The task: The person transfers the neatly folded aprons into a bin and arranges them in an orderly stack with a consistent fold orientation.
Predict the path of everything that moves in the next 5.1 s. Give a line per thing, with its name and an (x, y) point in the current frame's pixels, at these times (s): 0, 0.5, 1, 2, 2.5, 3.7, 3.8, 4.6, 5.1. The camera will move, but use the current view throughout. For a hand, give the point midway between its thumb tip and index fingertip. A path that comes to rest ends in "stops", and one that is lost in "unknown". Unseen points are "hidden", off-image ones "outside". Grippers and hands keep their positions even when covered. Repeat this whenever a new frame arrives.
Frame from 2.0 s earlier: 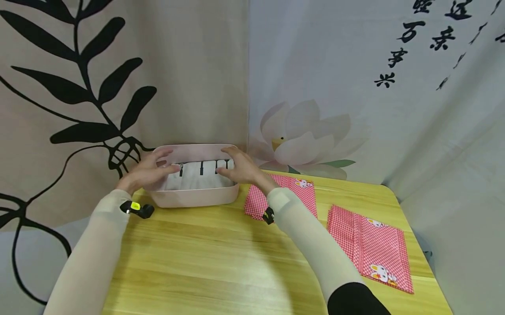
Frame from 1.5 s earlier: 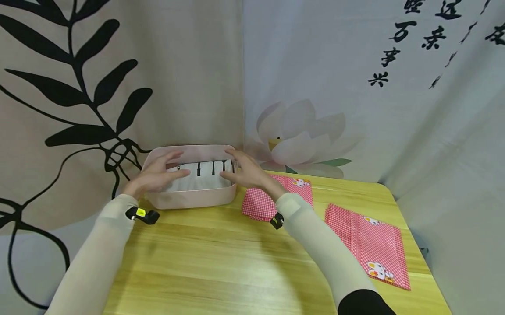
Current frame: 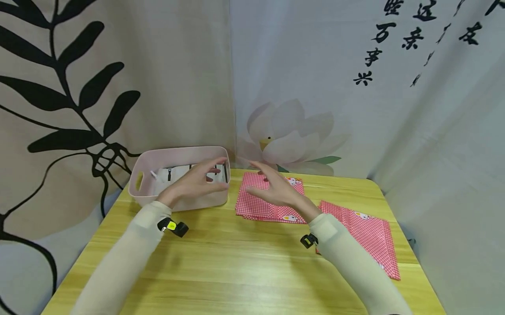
left hand: (223, 171) (242, 176) (257, 185) (257, 191) (254, 193) (258, 197) stops
right hand: (244, 174) (259, 179) (275, 185) (288, 190) (287, 192) (285, 198) (285, 198) (282, 198) (280, 199)

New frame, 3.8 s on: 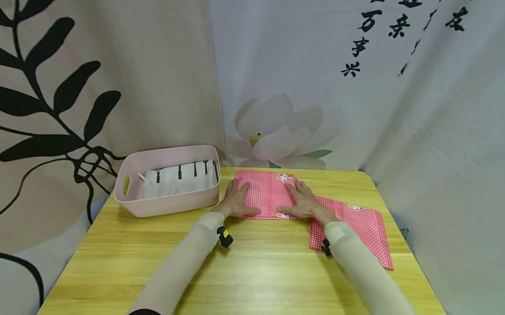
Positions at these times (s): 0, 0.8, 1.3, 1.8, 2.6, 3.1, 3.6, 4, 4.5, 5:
folded red gingham apron with bunny print: (265, 195) (264, 193) (265, 193) (267, 195) (267, 196) (269, 197) (271, 200) (274, 199) (277, 194) (278, 190)
left hand: (250, 195) (252, 194) (253, 194) (250, 192) (244, 192) (244, 193) (246, 193) (249, 192) (250, 188) (250, 184)
right hand: (277, 194) (274, 195) (272, 196) (275, 197) (280, 195) (284, 194) (287, 195) (291, 193) (297, 188) (300, 184)

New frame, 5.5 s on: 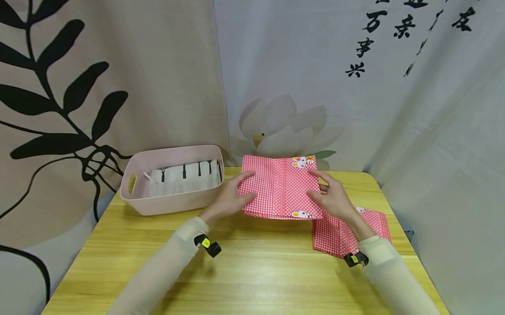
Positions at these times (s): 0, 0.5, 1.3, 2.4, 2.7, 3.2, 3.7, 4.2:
folded red gingham apron with bunny print: (280, 186) (277, 181) (264, 177) (244, 174) (236, 173) (222, 171) (208, 170) (196, 169)
left hand: (251, 182) (248, 177) (234, 172) (213, 171) (206, 170) (191, 168) (178, 168) (165, 166)
right hand: (303, 180) (301, 175) (289, 169) (269, 164) (262, 163) (248, 160) (235, 159) (222, 157)

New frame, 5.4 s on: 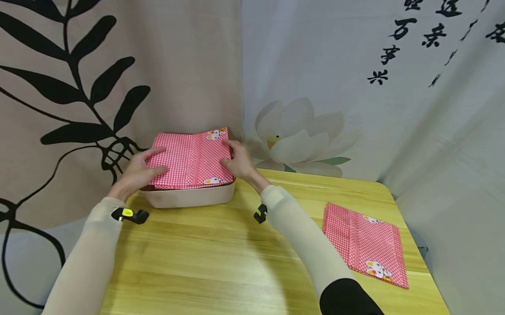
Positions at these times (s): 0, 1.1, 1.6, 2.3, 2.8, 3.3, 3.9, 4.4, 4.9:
folded red gingham apron with bunny print: (190, 160) (189, 164) (189, 166) (189, 168) stops
left hand: (162, 155) (162, 162) (162, 167) (162, 170) (164, 168) (169, 164) (180, 163) (191, 162) (203, 164)
right hand: (217, 149) (214, 155) (214, 158) (212, 162) (210, 160) (203, 160) (207, 162) (215, 165) (224, 168)

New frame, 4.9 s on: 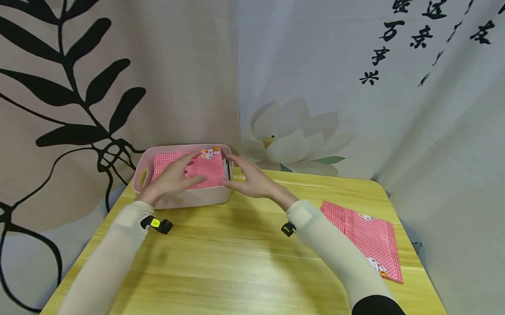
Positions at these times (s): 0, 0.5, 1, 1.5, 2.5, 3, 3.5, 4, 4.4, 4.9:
left hand: (200, 164) (215, 167) (232, 171) (254, 180) (286, 196) (301, 205) (318, 215) (328, 224) (331, 226) (333, 231)
right hand: (221, 168) (236, 172) (253, 177) (276, 185) (313, 196) (331, 203) (346, 211) (363, 215) (368, 222) (373, 230)

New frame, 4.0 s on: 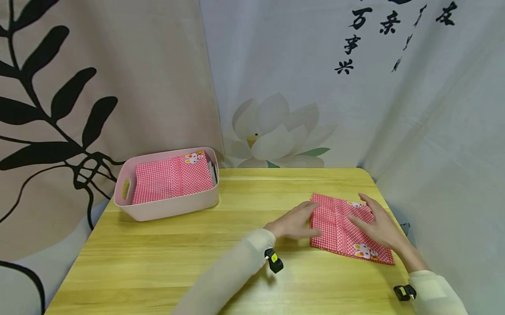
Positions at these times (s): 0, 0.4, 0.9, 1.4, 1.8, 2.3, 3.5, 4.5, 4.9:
folded red gingham apron with bunny print: (350, 227) (350, 227) (350, 227) (350, 228) (349, 227) (348, 227) (344, 224) (333, 216) (327, 208)
left hand: (317, 216) (320, 218) (322, 223) (322, 226) (323, 227) (323, 226) (314, 223) (305, 215) (300, 207)
right hand: (350, 204) (355, 210) (361, 217) (361, 221) (359, 221) (356, 219) (360, 217) (349, 208) (345, 201)

